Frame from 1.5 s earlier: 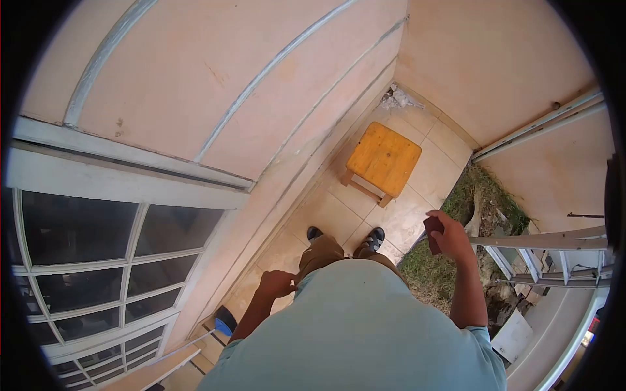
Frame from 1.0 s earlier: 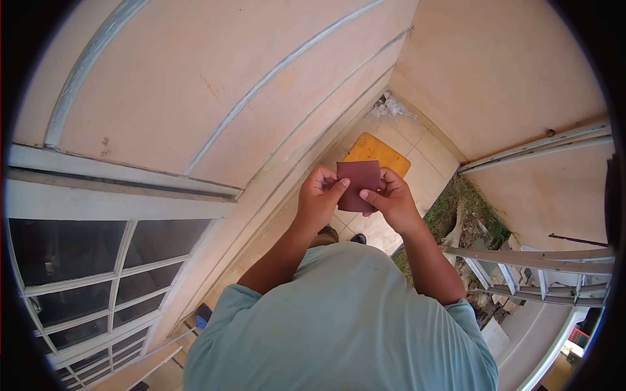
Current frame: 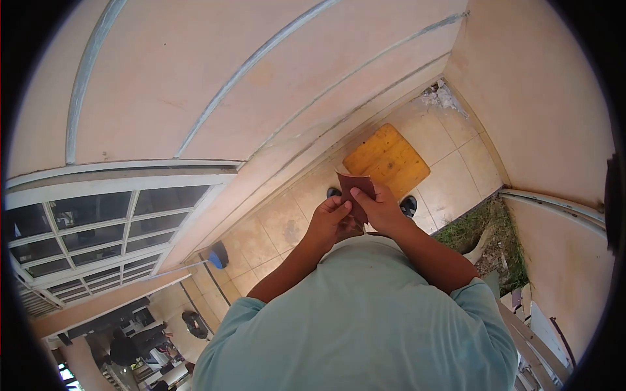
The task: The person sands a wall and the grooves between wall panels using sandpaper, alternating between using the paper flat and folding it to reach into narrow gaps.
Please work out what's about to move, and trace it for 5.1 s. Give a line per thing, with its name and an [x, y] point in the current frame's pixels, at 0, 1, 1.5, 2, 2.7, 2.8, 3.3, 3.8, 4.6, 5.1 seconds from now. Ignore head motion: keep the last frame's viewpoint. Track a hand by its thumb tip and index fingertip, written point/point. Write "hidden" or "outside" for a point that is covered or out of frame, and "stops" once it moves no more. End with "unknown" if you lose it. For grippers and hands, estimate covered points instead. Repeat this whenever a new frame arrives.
maroon sandpaper sheet with printed backing: [357, 195] [289, 164] [217, 115] [222, 105] [235, 88] [243, 81] [235, 88] [235, 90] [239, 88] [258, 65]
left hand: [348, 200]/[348, 204] [155, 110]/[138, 98] [155, 107]/[136, 93] [154, 108]/[134, 94] unknown
right hand: [351, 191]/[348, 180] [292, 170]/[289, 161] [224, 123]/[214, 120] [234, 102]/[227, 95] [236, 94]/[228, 90] [237, 93]/[231, 89] [228, 106]/[224, 101] [227, 110]/[222, 102] [225, 111]/[220, 104] [260, 76]/[252, 67]

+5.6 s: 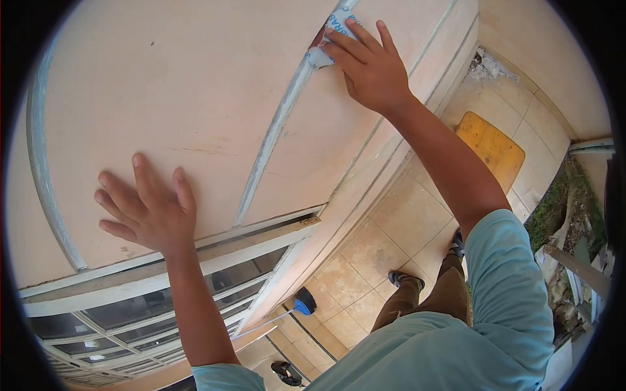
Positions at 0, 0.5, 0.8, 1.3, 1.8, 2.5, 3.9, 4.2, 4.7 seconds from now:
maroon sandpaper sheet with printed backing: [333, 39] [334, 35] [357, 12] [350, 17] [288, 120] [250, 210] stops
right hand: [339, 63]/[325, 51] [352, 43]/[333, 32] [368, 24]/[348, 10] [365, 28]/[343, 15] [295, 134]/[287, 126] [259, 226]/[248, 218] [261, 219]/[243, 217] [262, 215]/[247, 208] [265, 218]/[249, 211]

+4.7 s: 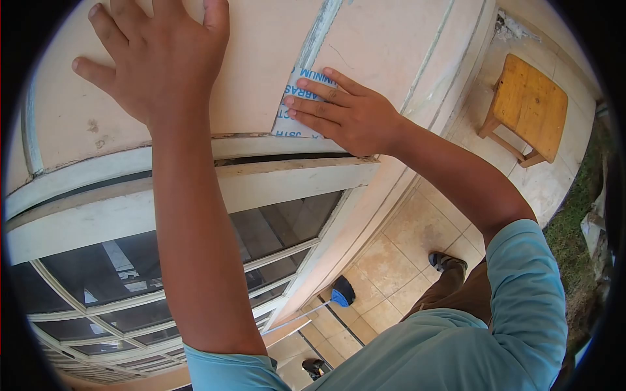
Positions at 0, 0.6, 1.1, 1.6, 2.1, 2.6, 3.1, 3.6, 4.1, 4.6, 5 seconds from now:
maroon sandpaper sheet with printed backing: [304, 103] [329, 65] [310, 85] [308, 89] [348, 48] [304, 106] [330, 51] [334, 48] [326, 68] [318, 87] [314, 97]
right hand: [321, 120]/[298, 108] [328, 95]/[311, 84] [315, 108]/[296, 95] [316, 111]/[295, 101] [353, 75]/[330, 64] [321, 121]/[297, 117] [322, 78]/[306, 62] [329, 74]/[312, 57] [311, 97]/[300, 82] [314, 112]/[298, 101] [309, 124]/[293, 114]

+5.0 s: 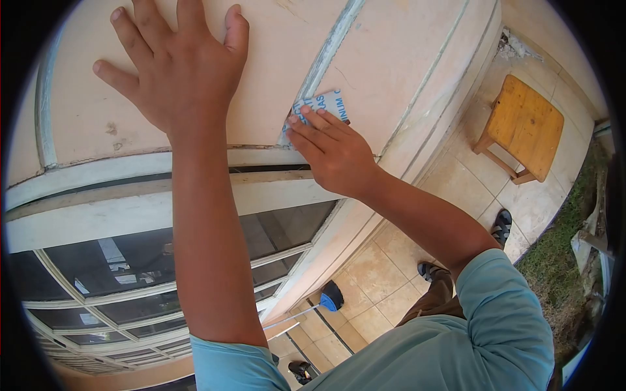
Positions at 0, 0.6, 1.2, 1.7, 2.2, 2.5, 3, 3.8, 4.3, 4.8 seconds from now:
maroon sandpaper sheet with printed backing: [317, 115] [340, 68] [336, 72] [308, 129] [332, 138] [322, 149] [316, 149] [308, 121] [314, 113] [312, 113]
right hand: [311, 140]/[297, 130] [341, 94]/[326, 77] [332, 93]/[318, 75] [314, 142]/[296, 135] [345, 129]/[337, 117] [344, 156]/[329, 155] [327, 155]/[330, 160] [315, 137]/[296, 131] [317, 135]/[301, 126] [317, 128]/[301, 117]

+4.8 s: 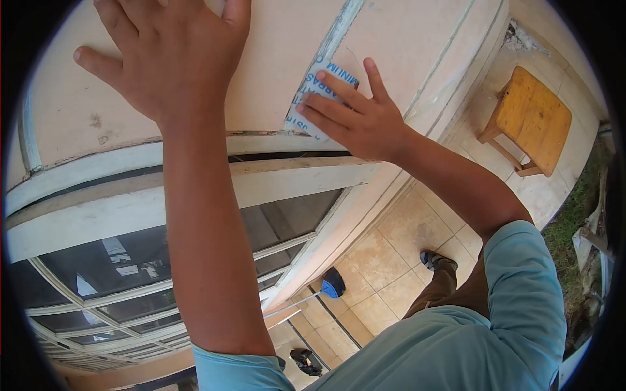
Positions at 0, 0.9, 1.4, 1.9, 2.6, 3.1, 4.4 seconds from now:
maroon sandpaper sheet with printed backing: [320, 96] [320, 98] [329, 77] [312, 108] [321, 99] [396, 103] [328, 34]
right hand: [325, 112]/[308, 100] [320, 129]/[301, 123] [324, 111]/[315, 103] [331, 117]/[315, 101] [318, 132]/[300, 120] [397, 96]/[389, 85] [346, 47]/[350, 9]

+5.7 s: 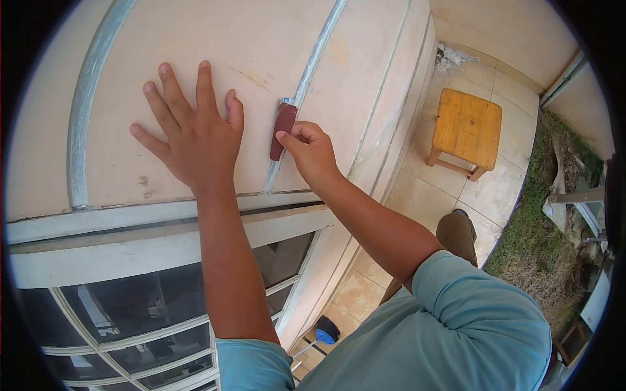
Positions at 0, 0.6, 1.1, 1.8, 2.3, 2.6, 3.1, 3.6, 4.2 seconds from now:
maroon sandpaper sheet with printed backing: [284, 130] [312, 76] [321, 53] [334, 23] outside outside outside outside outside
left hand: [224, 93]/[207, 67] [223, 89]/[199, 77] [222, 96]/[195, 83] unknown
right hand: [277, 136]/[282, 137] [311, 77]/[315, 75] [318, 56]/[325, 59] [334, 14]/[340, 27] outside/[351, 3] outside outside outside outside

